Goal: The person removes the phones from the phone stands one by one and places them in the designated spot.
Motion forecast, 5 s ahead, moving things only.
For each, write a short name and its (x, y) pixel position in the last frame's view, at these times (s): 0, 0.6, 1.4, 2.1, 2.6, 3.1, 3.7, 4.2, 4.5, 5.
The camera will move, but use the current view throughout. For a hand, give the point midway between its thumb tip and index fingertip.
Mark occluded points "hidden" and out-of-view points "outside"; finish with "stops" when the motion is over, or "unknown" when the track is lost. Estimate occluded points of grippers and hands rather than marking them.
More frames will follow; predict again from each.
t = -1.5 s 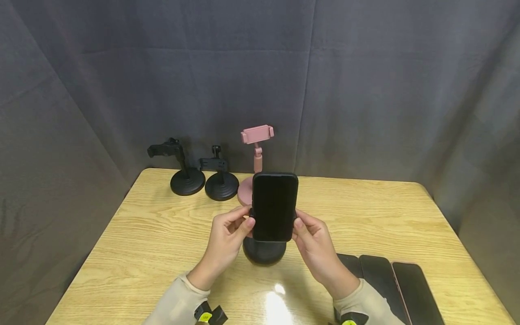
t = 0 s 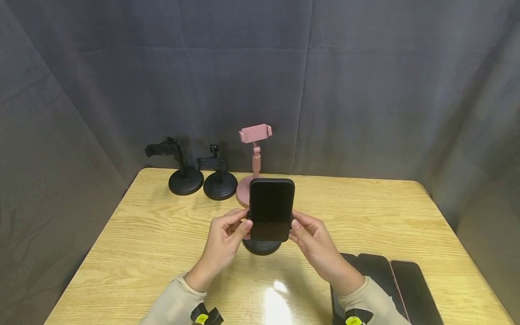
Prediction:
right hand: (283, 213) (289, 212) (276, 214) (263, 212) (265, 209) (266, 207) (267, 206) (270, 205) stops

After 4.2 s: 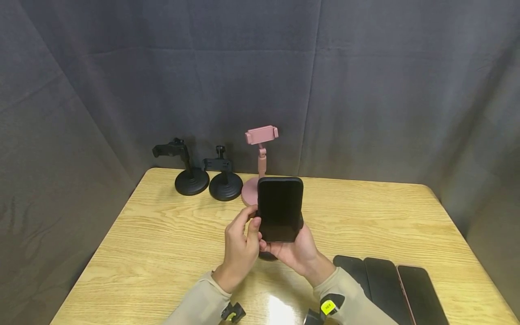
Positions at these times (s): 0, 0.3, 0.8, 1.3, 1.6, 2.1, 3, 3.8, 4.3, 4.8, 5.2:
black smartphone: (279, 210) (282, 210) (285, 211) (284, 211) (286, 210) (289, 212) (288, 212) (293, 212) (293, 210) (292, 210) (289, 211)
black phone stand with round base: (267, 255) (267, 255) (266, 253) (266, 254) (267, 254) (265, 252) (264, 251) (267, 251) (266, 250) (264, 250) (259, 244)

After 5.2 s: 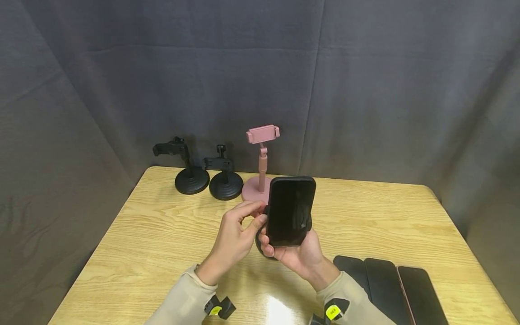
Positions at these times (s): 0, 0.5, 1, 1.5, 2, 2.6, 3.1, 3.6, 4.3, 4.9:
black smartphone: (290, 211) (289, 215) (287, 219) (285, 219) (280, 220) (277, 229) (280, 238) (288, 237) (311, 229) (324, 227)
black phone stand with round base: (260, 244) hidden hidden hidden hidden hidden hidden (261, 239) (275, 232) (279, 233)
right hand: (279, 210) (276, 209) (278, 215) (277, 213) (271, 214) (271, 227) (283, 230) (292, 227) (311, 218) (323, 217)

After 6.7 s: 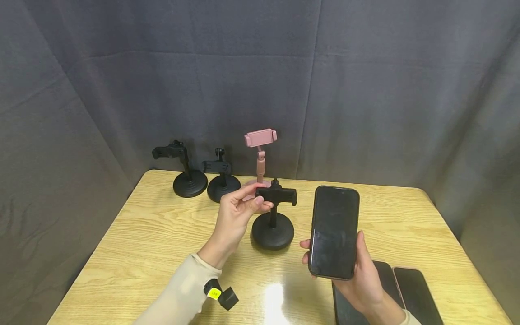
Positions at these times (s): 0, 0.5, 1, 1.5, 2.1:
black smartphone: (334, 233) (332, 234) (331, 238) (331, 244) (332, 250)
black phone stand with round base: (274, 217) (276, 209) (281, 201) (287, 194) (292, 188)
left hand: (267, 190) (268, 181) (273, 173) (279, 166) (289, 160)
right hand: (338, 221) (337, 222) (336, 226) (334, 230) (336, 239)

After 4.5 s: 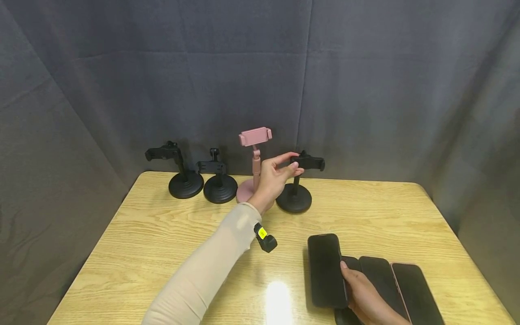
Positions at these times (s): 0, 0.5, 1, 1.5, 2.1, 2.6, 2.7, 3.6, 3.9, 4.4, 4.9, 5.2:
black smartphone: (327, 271) (324, 275) (322, 279) (319, 283) (317, 284) (316, 287) stops

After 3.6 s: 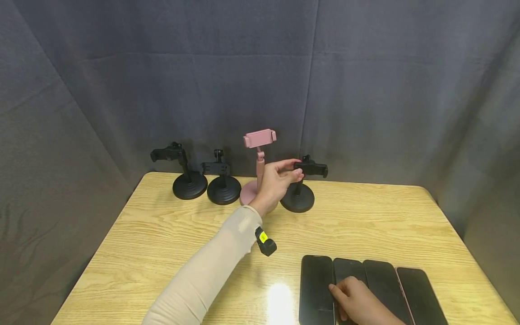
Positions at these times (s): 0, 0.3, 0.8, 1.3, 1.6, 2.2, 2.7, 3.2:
left hand: (300, 166) (300, 166) (300, 166) (300, 166) (300, 166) (296, 169) (293, 173) (291, 180)
right hand: (330, 291) (331, 290) (331, 289) (332, 289) (333, 288) (328, 284) (324, 275) (321, 263)

